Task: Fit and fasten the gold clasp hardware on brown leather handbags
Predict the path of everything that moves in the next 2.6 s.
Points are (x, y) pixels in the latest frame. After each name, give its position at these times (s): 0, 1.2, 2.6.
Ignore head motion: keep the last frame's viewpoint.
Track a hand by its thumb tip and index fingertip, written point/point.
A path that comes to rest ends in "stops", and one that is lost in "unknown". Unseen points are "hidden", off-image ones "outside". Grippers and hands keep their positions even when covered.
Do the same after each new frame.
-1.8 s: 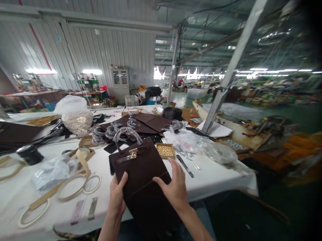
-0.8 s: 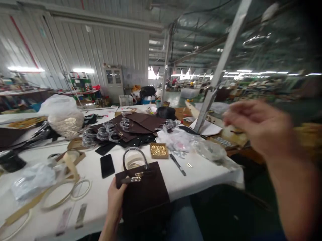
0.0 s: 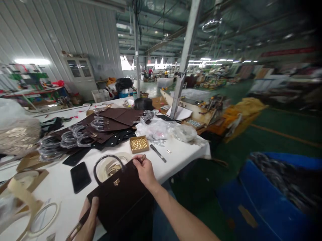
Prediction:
brown leather handbag with gold clasp: (121, 199) (118, 198) (108, 216)
left hand: (98, 196)/(99, 191) (92, 195)/(97, 212) (81, 209)/(91, 217)
right hand: (135, 160)/(134, 160) (145, 162)/(147, 156) (95, 201)/(93, 201)

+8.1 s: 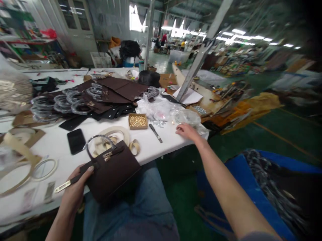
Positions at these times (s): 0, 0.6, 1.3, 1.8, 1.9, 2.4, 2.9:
right hand: (177, 133)/(176, 131) (120, 173)/(118, 161) (124, 169)/(120, 157) (125, 147)/(124, 146) (125, 147)/(123, 146) (124, 152)/(121, 151) (124, 153)/(122, 155)

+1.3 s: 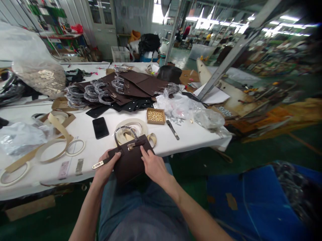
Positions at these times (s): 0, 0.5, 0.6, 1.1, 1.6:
right hand: (144, 158)/(141, 147) (148, 138)/(145, 137) (147, 138)/(145, 137) (145, 142)/(142, 141) (145, 143)/(143, 145)

